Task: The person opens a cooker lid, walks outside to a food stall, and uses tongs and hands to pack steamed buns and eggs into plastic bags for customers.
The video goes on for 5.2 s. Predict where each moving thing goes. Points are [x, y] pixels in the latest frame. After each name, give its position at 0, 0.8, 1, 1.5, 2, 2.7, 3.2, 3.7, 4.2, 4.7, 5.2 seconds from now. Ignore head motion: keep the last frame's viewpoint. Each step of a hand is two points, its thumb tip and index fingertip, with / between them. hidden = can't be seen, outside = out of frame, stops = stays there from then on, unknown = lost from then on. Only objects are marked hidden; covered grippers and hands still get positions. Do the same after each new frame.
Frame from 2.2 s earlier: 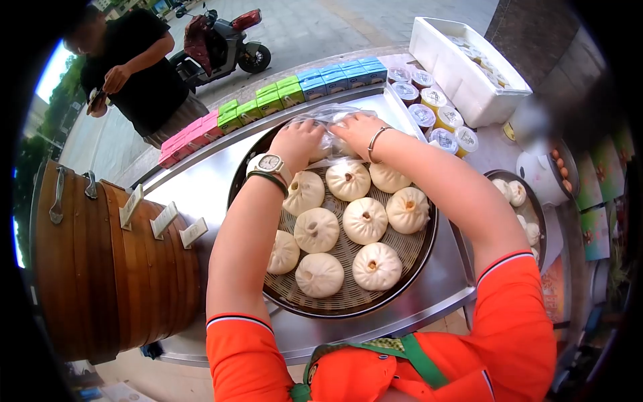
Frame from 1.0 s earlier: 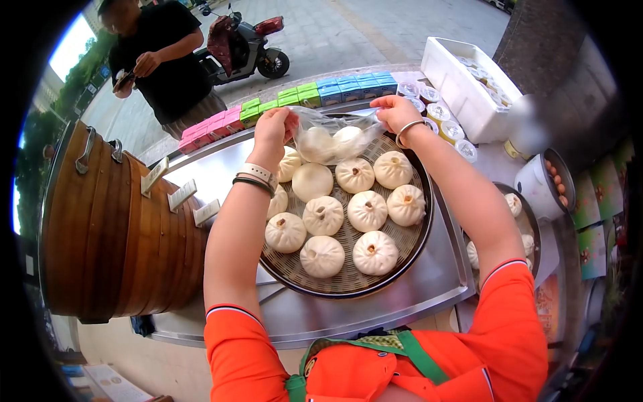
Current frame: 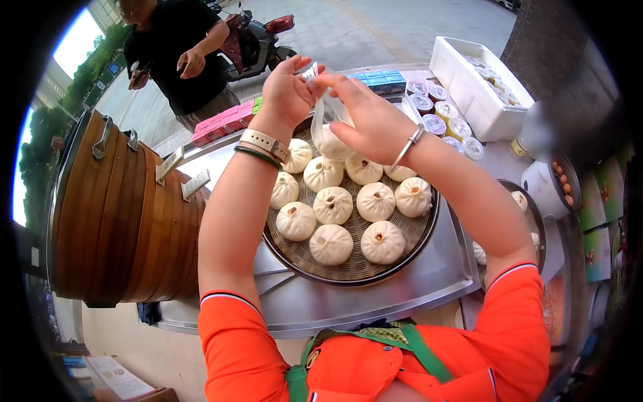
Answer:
clear plastic bag with two buns: [332, 126] [236, 129] [237, 121] [169, 84] hidden hidden hidden hidden hidden hidden hidden
metal tongs: [275, 279] [275, 279] [275, 279] [275, 279] [240, 315] [398, 304] [497, 259] [538, 231] [516, 212] [364, 143] [567, 247]
white steamed bun: hidden hidden hidden hidden [508, 221] [508, 221] [508, 221] [515, 216] [466, 180] [330, 131] [331, 126]
left hand: [302, 58]/[312, 60] [223, 98]/[227, 95] [226, 94]/[226, 91] [251, 194]/[255, 186] [241, 336]/[241, 334] outside unknown
right hand: [340, 120]/[325, 85] [429, 218]/[423, 200] [422, 231]/[416, 214] [451, 259]/[448, 260] [349, 374]/[341, 358] [432, 345]/[447, 319] unknown

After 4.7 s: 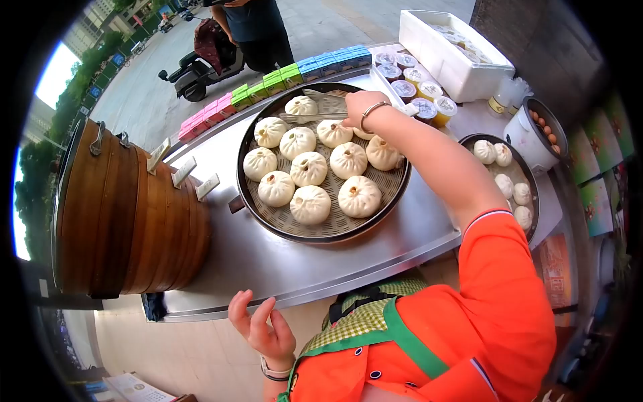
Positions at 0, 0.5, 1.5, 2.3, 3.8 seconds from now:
metal tongs: [323, 106] [556, 188] [512, 141] [438, 88] [570, 226]
bamboo steamer tray of buns: [502, 186] [502, 186] [502, 186] [502, 186] [531, 200]
white steamed bun: [525, 187] [525, 187] [474, 113] [339, 99] [339, 99]
left hand: [271, 311]/[273, 299] [422, 227]/[431, 220] [460, 252]/[470, 244] [382, 264]/[387, 255] [507, 153]/[505, 147]
right hand: [353, 121]/[362, 111] [558, 210]/[565, 209] [534, 170]/[531, 180] [471, 127]/[480, 110] [563, 240]/[563, 238]

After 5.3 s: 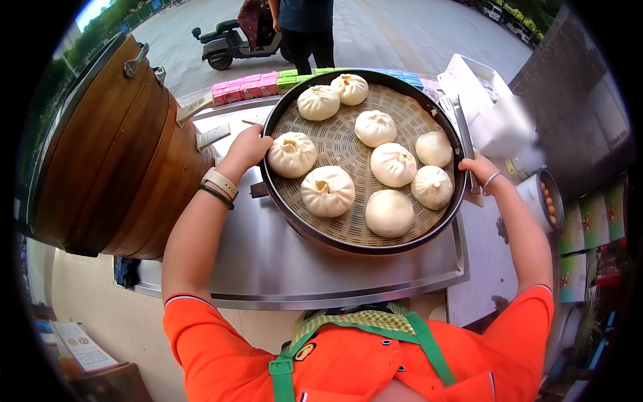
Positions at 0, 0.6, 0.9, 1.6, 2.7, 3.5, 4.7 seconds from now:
metal tongs: [464, 138] [455, 118] [375, 244] [291, 263] [286, 268] stops
bamboo steamer tray of buns: [364, 161] [352, 155] [356, 152] [356, 152] [467, 221] [484, 267] [510, 292]
left hand: [265, 139]/[264, 140] [255, 130]/[253, 131] [230, 178]/[236, 175] [231, 176]/[238, 172] [377, 148]/[383, 141] [448, 192]/[448, 185] [516, 218]/[514, 219]
right hand: [458, 164]/[458, 161] [445, 160]/[456, 154] [407, 272]/[415, 234] [349, 269]/[342, 253] [514, 239]/[511, 235] [517, 295]/[514, 291] [527, 335]/[524, 331]

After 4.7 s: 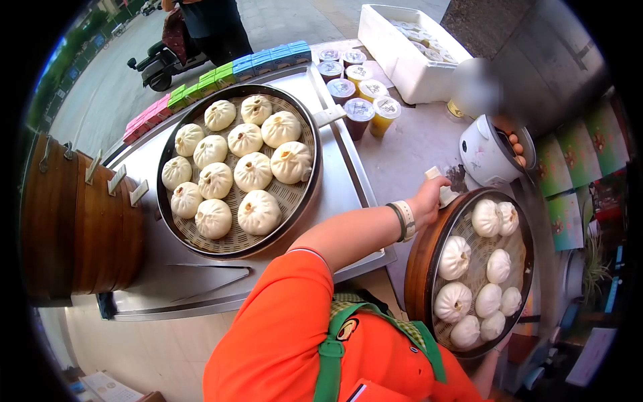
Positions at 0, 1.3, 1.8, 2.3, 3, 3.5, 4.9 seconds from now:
bamboo steamer tray of buns: [476, 271] [436, 211] stops
clear plastic bag: hidden hidden hidden hidden [189, 331] [195, 329] [201, 328]
left hand: [450, 181]/[451, 182] [359, 329]/[370, 329] [227, 345]/[231, 343] [200, 314]/[202, 311] [187, 338]/[192, 341] [192, 334]/[193, 336] [202, 333]/[202, 333]
right hand: [509, 320]/[506, 314] [465, 277]/[473, 274] [444, 302]/[455, 297] [365, 339]/[373, 329] [281, 337]/[283, 325] [291, 332]/[289, 318] [281, 337]/[274, 325]

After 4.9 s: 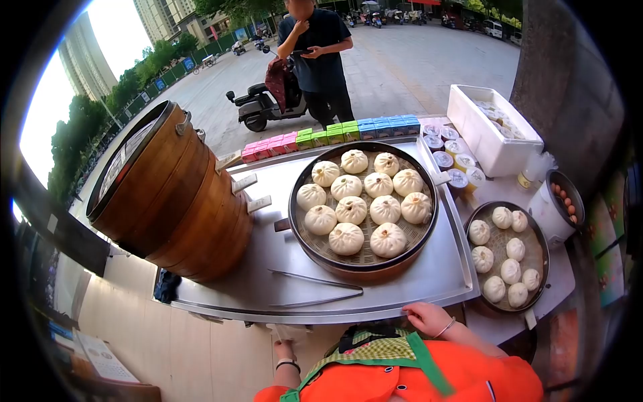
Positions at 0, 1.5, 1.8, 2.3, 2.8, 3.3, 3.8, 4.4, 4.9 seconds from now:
clear plastic bag: [288, 334] [291, 337] [292, 338] [292, 337] [299, 346] [289, 350] [295, 357] [298, 351] [271, 342]
left hand: [288, 338]/[286, 339] [290, 345]/[290, 346] [290, 347]/[291, 346] [292, 345]/[291, 347] [293, 345]/[293, 345] [283, 351]/[281, 352] [278, 363]/[280, 364] [280, 355]/[279, 355] [264, 340]/[270, 344]
right hand: [409, 320]/[404, 311] [412, 322]/[408, 317] [411, 323]/[407, 318] [410, 321]/[406, 315] [537, 223]/[552, 203] [405, 314]/[399, 307] [401, 324]/[396, 321] [404, 304]/[400, 297] [398, 304]/[394, 299]

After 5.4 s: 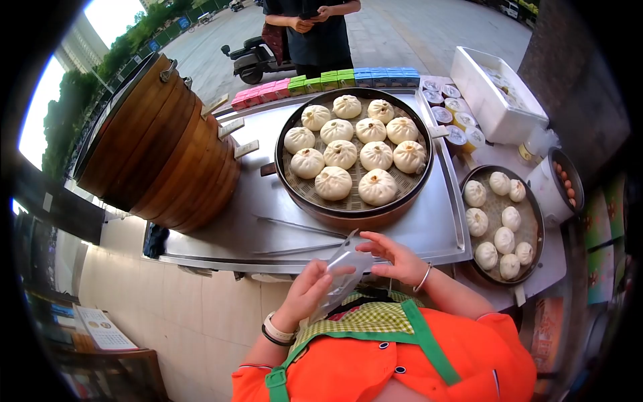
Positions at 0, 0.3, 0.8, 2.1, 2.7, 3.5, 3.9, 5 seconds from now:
white steamed bun: [410, 157] [410, 157] [410, 157] [410, 157] [410, 157] [405, 150] [446, 161] [414, 222]
clear plastic bag: [344, 269] [365, 271] [400, 262] [414, 213] [383, 221] [395, 144] [449, 145] [420, 220]
left hand: [330, 275]/[332, 273] [345, 270]/[352, 249] [371, 244]/[365, 222] [384, 197]/[384, 203] [341, 201]/[355, 204] [362, 217]/[374, 189] [383, 216]/[392, 199] [304, 247]/[303, 244]
right hand: [371, 269]/[362, 244] [392, 270]/[387, 269] [440, 240]/[434, 244] [426, 219]/[430, 221] [427, 208]/[430, 215] [401, 150]/[396, 130] [438, 158]/[429, 141] [459, 216]/[454, 209]

